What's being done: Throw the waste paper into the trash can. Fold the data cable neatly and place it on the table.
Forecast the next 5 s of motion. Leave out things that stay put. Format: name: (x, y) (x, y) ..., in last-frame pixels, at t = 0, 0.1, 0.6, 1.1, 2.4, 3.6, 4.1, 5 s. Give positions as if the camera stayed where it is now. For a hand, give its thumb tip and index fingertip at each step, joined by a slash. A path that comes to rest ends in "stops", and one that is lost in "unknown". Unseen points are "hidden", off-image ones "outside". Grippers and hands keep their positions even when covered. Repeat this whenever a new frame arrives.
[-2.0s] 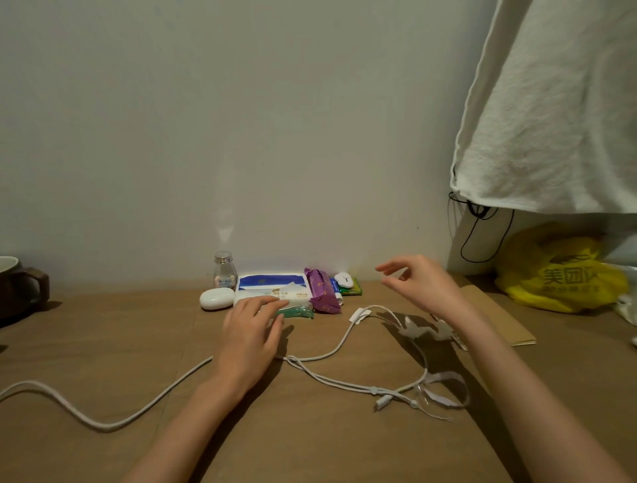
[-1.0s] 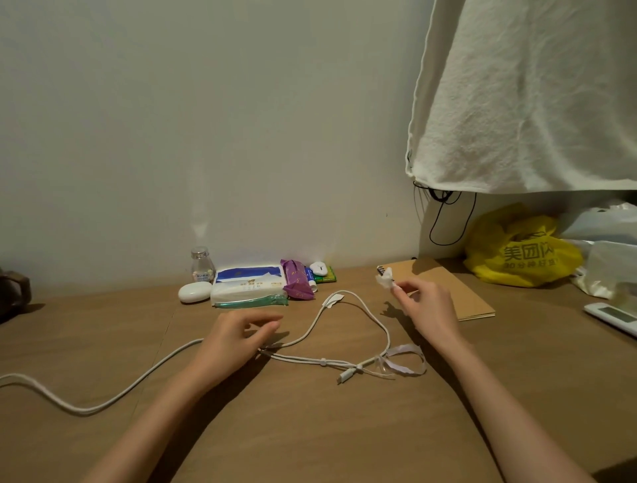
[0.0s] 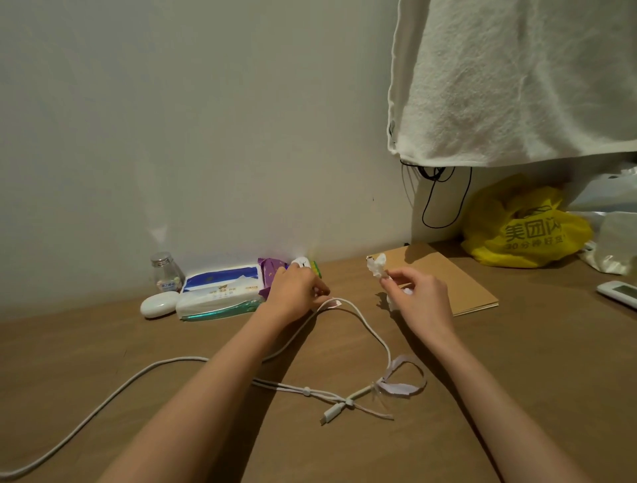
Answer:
crumpled white tissue: (377, 266) (377, 266) (376, 271) (370, 263) outside hidden hidden hidden
small white paper scrap: (331, 304) (332, 305) (333, 303) (310, 269) hidden hidden hidden hidden
left hand: (338, 296)/(331, 287) (338, 297)/(334, 289) (334, 297)/(333, 291) (314, 274)/(307, 262) unknown
right hand: (384, 275)/(384, 270) (384, 275)/(384, 270) (382, 279)/(382, 274) (374, 274)/(377, 260) outside unknown

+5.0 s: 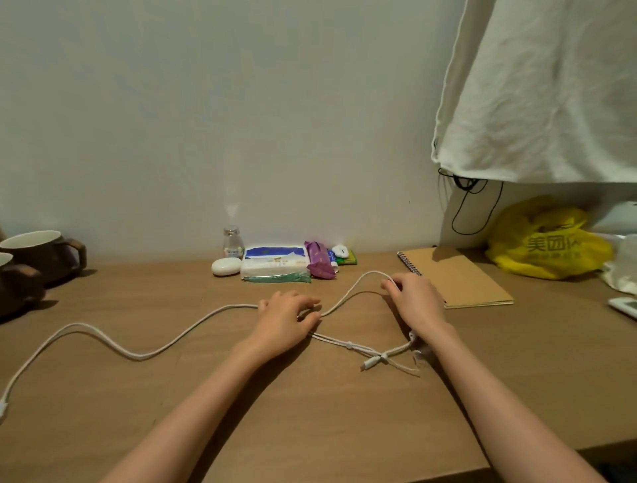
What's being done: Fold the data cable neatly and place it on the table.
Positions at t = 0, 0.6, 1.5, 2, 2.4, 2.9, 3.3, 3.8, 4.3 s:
white data cable: (333, 308) (333, 234) (306, 229) (309, 248) (312, 251) (316, 265) (320, 258) (316, 256) (329, 265)
left hand: (321, 309)/(322, 295) (321, 248)/(333, 248) (283, 250)/(299, 243) (299, 268)/(310, 276) (299, 272)/(311, 271) (288, 283)/(306, 263) (303, 268)/(319, 283) (299, 274)/(311, 270) (314, 280)/(326, 284)
right hand: (384, 278)/(387, 291) (356, 231)/(362, 244) (339, 236)/(340, 253) (319, 244)/(313, 258) (324, 245)/(317, 257) (329, 245)/(319, 258) (326, 246)/(316, 259) (310, 246)/(300, 255) (311, 248)/(308, 257)

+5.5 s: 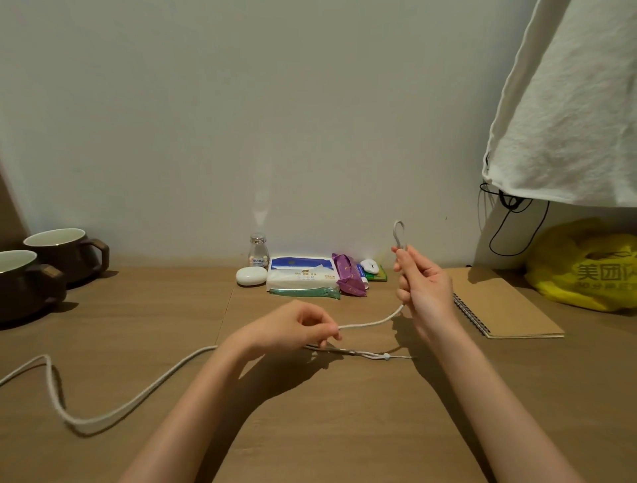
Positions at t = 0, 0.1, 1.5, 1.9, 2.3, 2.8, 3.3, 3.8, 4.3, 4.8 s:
white data cable: (383, 320) (377, 322) (335, 308) (349, 287) (357, 279) (350, 284) (380, 273) (399, 298) (348, 302) (337, 306)
left hand: (339, 324)/(343, 336) (334, 308)/(340, 316) (314, 285)/(318, 267) (303, 261)/(310, 252) (320, 272)/(323, 269) (343, 301)/(348, 296) (339, 295)/(333, 300) (318, 292)/(317, 297) (326, 289)/(328, 286) (320, 285)/(323, 278)
right hand: (398, 255)/(390, 247) (379, 264)/(372, 259) (330, 302)/(312, 314) (341, 289)/(329, 292) (351, 271)/(342, 271) (343, 282)/(334, 287) (385, 260)/(374, 257) (395, 253)/(384, 250) (344, 279)/(331, 280) (331, 288)/(316, 288)

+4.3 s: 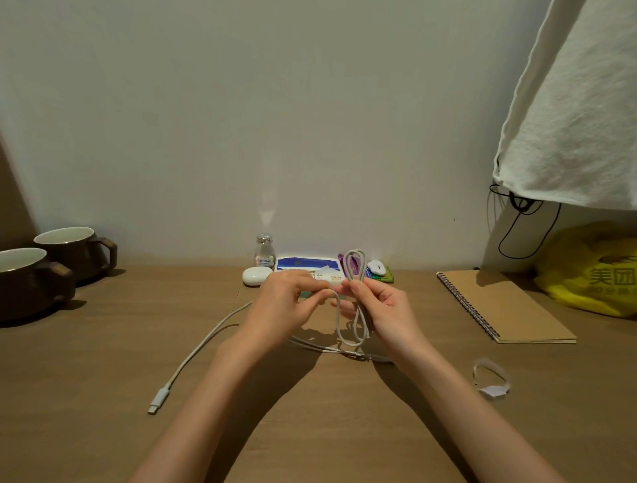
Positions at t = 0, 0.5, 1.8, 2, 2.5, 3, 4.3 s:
white data cable: (356, 304) (345, 308) (355, 301) (370, 282) (374, 286) (375, 295) (383, 286)
left hand: (334, 291)/(335, 287) (328, 287)/(330, 279) (297, 266)/(304, 250) (315, 275)/(319, 272) (334, 295)/(347, 284) (357, 308)/(369, 302) (336, 294)/(338, 294)
right hand: (352, 281)/(338, 281) (339, 290)/(324, 290) (349, 284)/(333, 281) (366, 266)/(355, 262) (371, 271)/(360, 266) (374, 279)/(362, 282) (368, 279)/(360, 273)

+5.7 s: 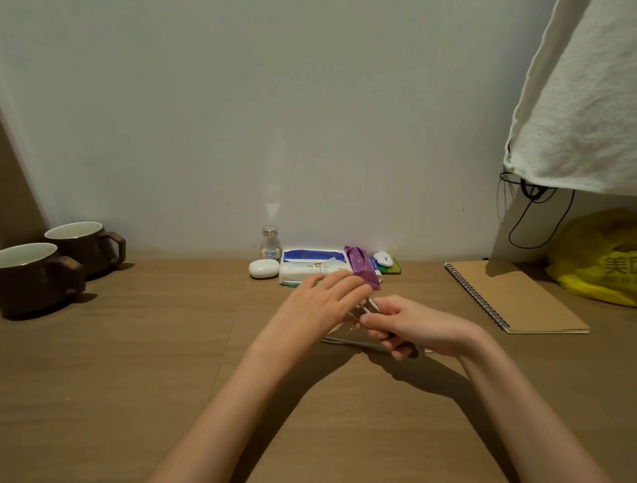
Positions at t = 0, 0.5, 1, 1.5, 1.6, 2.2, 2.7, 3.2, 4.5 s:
white data cable: (368, 309) (371, 323) (367, 308) (342, 297) (345, 298) (358, 307) (346, 282) (307, 263) (336, 286)
thin white lanyard cord: (348, 343) (348, 343) (348, 343) (348, 343) (348, 343) (348, 343) (348, 343) (330, 337) (383, 291)
left hand: (340, 326)/(369, 289) (371, 337)/(362, 321) (351, 312)/(347, 317) (330, 299)/(322, 309) (334, 303)/(327, 309) (355, 316)/(358, 317) (338, 292)/(336, 302) (303, 272)/(301, 287) (326, 290)/(315, 300)
right hand: (356, 319)/(359, 328) (363, 332)/(369, 346) (359, 316)/(362, 303) (350, 301)/(356, 303) (352, 304)/(364, 307) (355, 309)/(363, 305) (363, 290)/(361, 266) (338, 335)/(345, 334) (379, 280)/(381, 268)

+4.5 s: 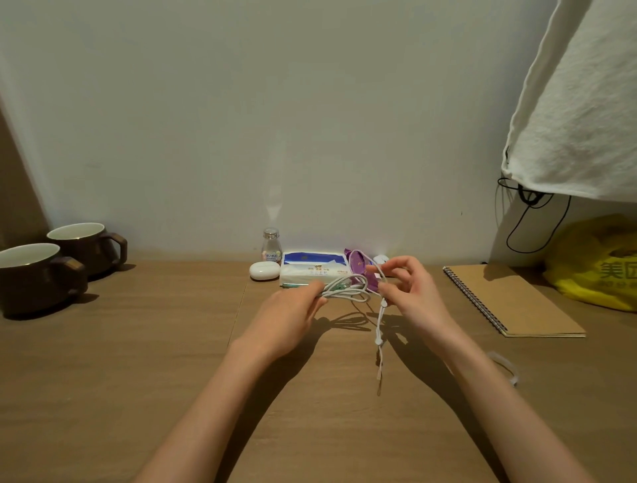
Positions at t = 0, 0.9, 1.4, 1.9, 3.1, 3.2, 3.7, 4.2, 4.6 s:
white data cable: (336, 289) (314, 265) (266, 254) (299, 250) (319, 276) (320, 275) (285, 258) (286, 255) (294, 260)
thin white lanyard cord: (383, 294) (348, 287) (333, 270) (318, 304) (339, 285) (339, 285) (341, 271) (341, 275) (338, 278)
left hand: (327, 293)/(316, 303) (316, 271)/(326, 281) (276, 261)/(278, 267) (303, 263)/(306, 273) (345, 283)/(339, 297) (346, 283)/(339, 298) (306, 264)/(312, 272) (293, 258)/(295, 279) (317, 270)/(316, 277)
right hand: (379, 283)/(381, 271) (365, 292)/(353, 296) (386, 270)/(377, 280) (324, 318)/(320, 300) (348, 290)/(348, 283) (347, 290)/(348, 282) (373, 272)/(370, 273) (381, 276)/(377, 280) (365, 284)/(354, 277)

